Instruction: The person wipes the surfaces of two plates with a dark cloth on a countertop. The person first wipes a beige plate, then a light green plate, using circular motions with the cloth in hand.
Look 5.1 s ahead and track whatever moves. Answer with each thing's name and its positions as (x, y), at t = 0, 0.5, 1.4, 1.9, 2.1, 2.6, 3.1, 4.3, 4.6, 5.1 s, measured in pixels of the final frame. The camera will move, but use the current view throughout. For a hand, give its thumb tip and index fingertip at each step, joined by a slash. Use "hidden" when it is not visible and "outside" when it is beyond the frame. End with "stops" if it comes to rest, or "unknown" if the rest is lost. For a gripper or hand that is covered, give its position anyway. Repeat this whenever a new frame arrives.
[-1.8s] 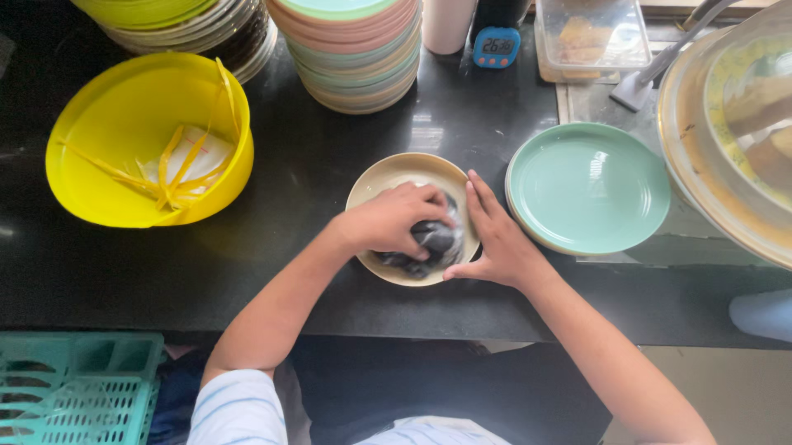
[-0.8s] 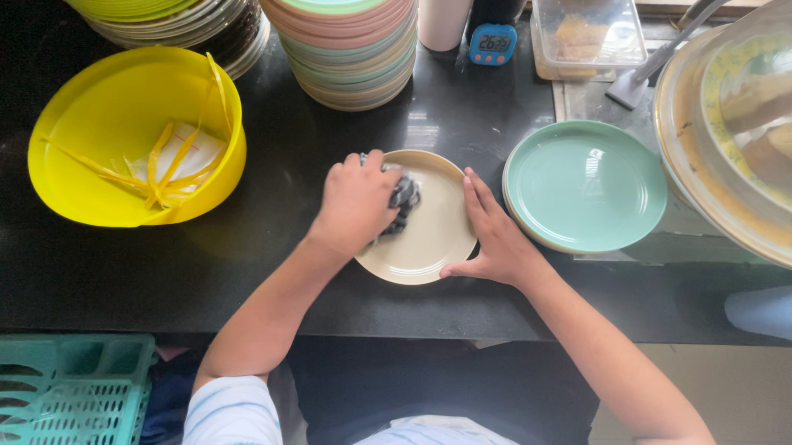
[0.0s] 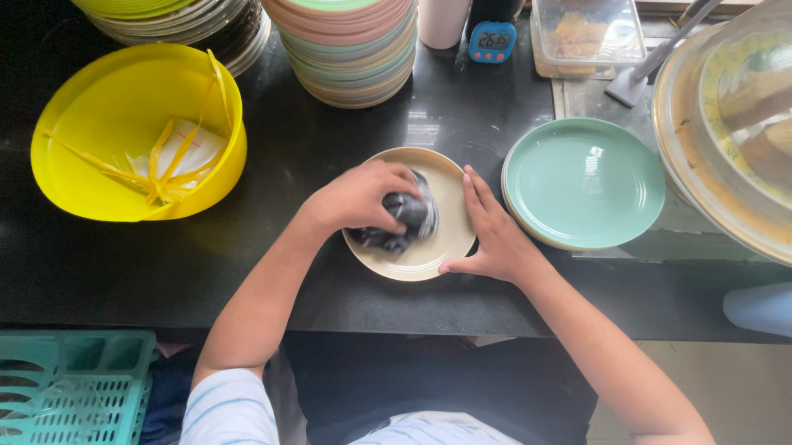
beige plate: (410, 214) (410, 214) (410, 212) (410, 212) (411, 212) (410, 212) (412, 213) (401, 242) (437, 231) (426, 244)
dark checked cloth: (403, 215) (420, 198) (443, 215) (431, 239) (405, 203) (425, 198) (440, 228) (434, 226) (416, 217) (407, 232)
left hand: (404, 238)/(428, 202) (417, 211)/(428, 176) (436, 234)/(451, 196) (420, 259)/(447, 226) (399, 214)/(410, 181) (422, 209)/(431, 174) (433, 241)/(447, 207) (442, 243)/(427, 199) (425, 226)/(406, 181) (417, 224)/(387, 180)
right hand: (441, 274)/(470, 171) (441, 275)/(468, 172) (442, 273)/(468, 170) (440, 273)/(470, 170) (441, 273)/(469, 170) (440, 273)/(470, 172) (441, 272)/(470, 172) (463, 248)/(461, 195) (503, 256)/(511, 195) (460, 304)/(484, 286)

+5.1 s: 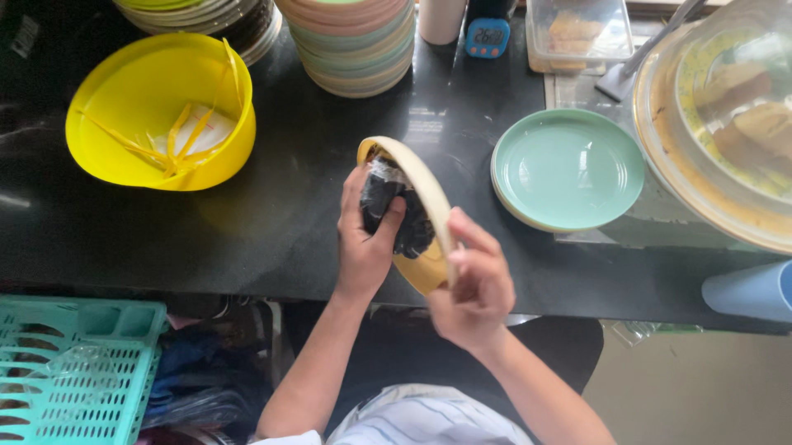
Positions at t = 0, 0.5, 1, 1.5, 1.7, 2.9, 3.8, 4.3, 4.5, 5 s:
dark checked cloth: (392, 205) (326, 218) (294, 218) (354, 213) (379, 209) (412, 199) (398, 201) (397, 226) (416, 202) (391, 214)
left hand: (401, 196)/(375, 157) (347, 253)/(372, 201) (318, 210)/(294, 190) (358, 202)/(354, 191) (365, 202)/(366, 177) (402, 262)/(341, 178) (402, 265)/(353, 182) stops
right hand: (438, 272)/(457, 251) (402, 293)/(427, 251) (443, 208)/(462, 179) (428, 200)/(461, 168) (413, 213)/(438, 154) (405, 214)/(405, 184) (400, 202)/(408, 175) (406, 220)/(376, 195) (426, 186)/(407, 175) (416, 222)/(388, 204)

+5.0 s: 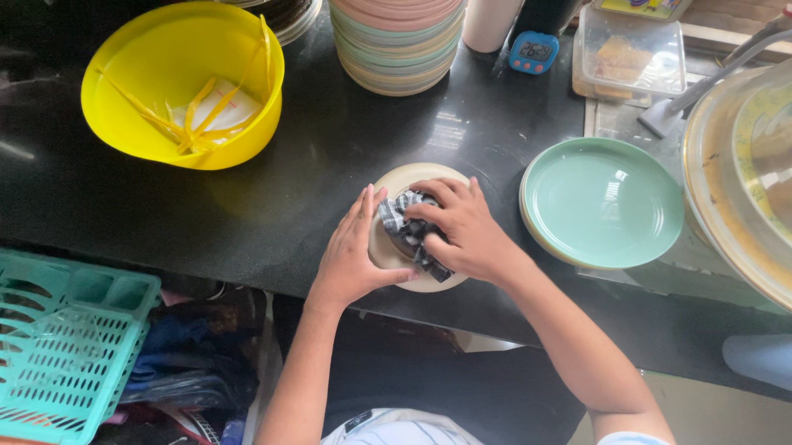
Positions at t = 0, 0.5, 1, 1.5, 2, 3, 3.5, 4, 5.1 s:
dark checked cloth: (415, 227) (428, 211) (412, 234) (413, 238) (418, 214) (424, 211) (436, 199) (443, 187) (395, 213)
left hand: (418, 280)/(378, 188) (419, 282)/(374, 187) (421, 282)/(371, 183) (419, 279)/(382, 185) (423, 283)/(384, 189) (417, 283)/(383, 197) (419, 282)/(384, 197) (419, 283)/(378, 191) (420, 282)/(350, 188)
right hand: (439, 239)/(413, 217) (447, 244)/(422, 194) (420, 264)/(422, 222) (422, 263)/(430, 223) (409, 242)/(420, 185) (419, 238)/(423, 181) (449, 226)/(446, 163) (455, 211)/(454, 154) (401, 244)/(396, 190)

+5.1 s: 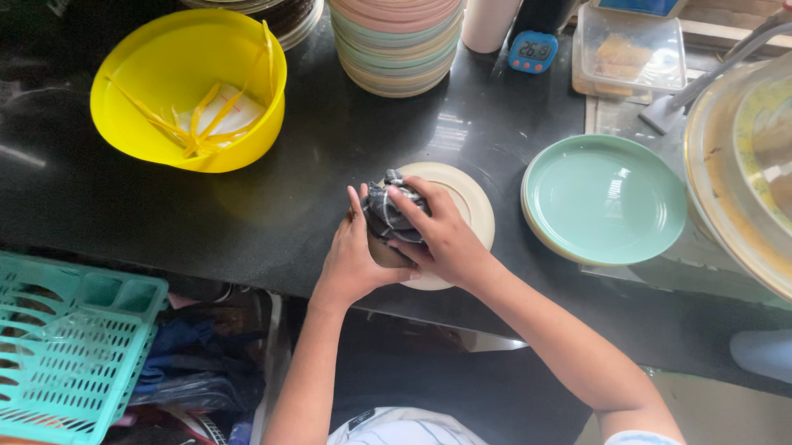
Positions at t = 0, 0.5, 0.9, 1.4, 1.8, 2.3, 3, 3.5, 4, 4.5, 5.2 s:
dark checked cloth: (395, 210) (412, 186) (401, 214) (435, 196) (428, 206) (463, 178) (413, 226) (433, 204) (461, 188) (443, 183) (410, 192)
left hand: (420, 278)/(350, 186) (417, 276)/(346, 182) (420, 278)/(349, 181) (415, 277)/(386, 200) (412, 277)/(383, 199) (413, 278)/(382, 198) (414, 278)/(380, 196) (415, 277)/(391, 199) (416, 278)/(390, 201) (418, 276)/(391, 202) (426, 242)/(362, 180)
right hand: (401, 240)/(395, 186) (415, 218)/(414, 169) (416, 247)/(405, 199) (429, 223)/(440, 183) (431, 242)/(429, 192) (454, 203)/(465, 162) (416, 251)/(425, 219) (434, 227)/(446, 193) (454, 201)/(472, 177) (427, 209)/(452, 166) (410, 225)/(415, 177)

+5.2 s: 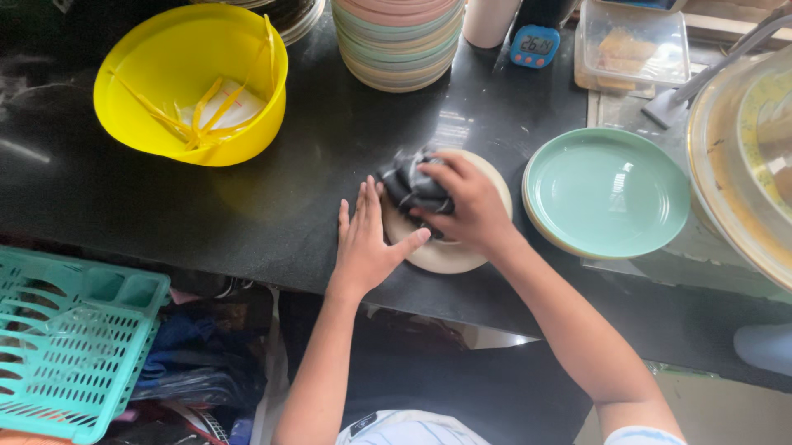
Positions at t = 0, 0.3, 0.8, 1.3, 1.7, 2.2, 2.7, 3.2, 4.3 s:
dark checked cloth: (416, 184) (417, 191) (454, 154) (428, 186) (460, 161) (425, 188) (415, 199) (490, 211) (433, 233)
left hand: (431, 234)/(368, 173) (428, 243)/(374, 177) (439, 242)/(374, 169) (435, 236)/(373, 166) (438, 238)/(382, 165) (433, 250)/(369, 173) (433, 254)/(365, 175) (436, 258)/(374, 177) (400, 227)/(409, 207)
right hand: (415, 217)/(421, 169) (418, 218)/(424, 171) (442, 184)/(459, 141) (429, 218)/(437, 167) (453, 186)/(471, 145) (422, 224)/(429, 174) (427, 231)/(419, 185) (485, 242)/(485, 209) (441, 264)/(435, 227)

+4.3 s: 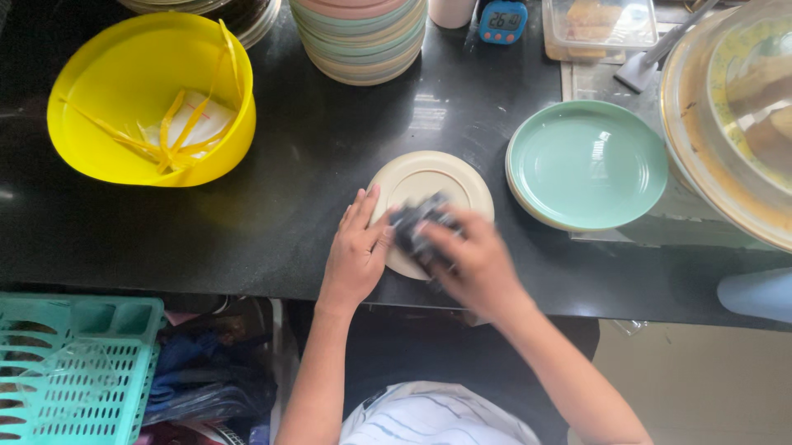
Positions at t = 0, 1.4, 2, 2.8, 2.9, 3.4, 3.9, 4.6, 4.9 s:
dark checked cloth: (426, 231) (420, 213) (405, 259) (477, 224) (468, 217) (390, 160) (474, 229) (396, 186) (402, 188)
left hand: (391, 229)/(398, 206) (351, 234)/(346, 181) (350, 230)/(333, 174) (359, 233)/(343, 176) (360, 232)/(341, 176) (374, 233)/(344, 179) (390, 227)/(368, 185) (395, 235)/(374, 189) (401, 240)/(401, 230)
right hand: (437, 261)/(426, 226) (422, 241)/(419, 200) (413, 289)/(408, 248) (473, 235)/(504, 196) (469, 228)/(500, 186) (393, 160)/(396, 122) (472, 244)/(496, 212) (407, 205)/(402, 164) (418, 202)/(414, 163)

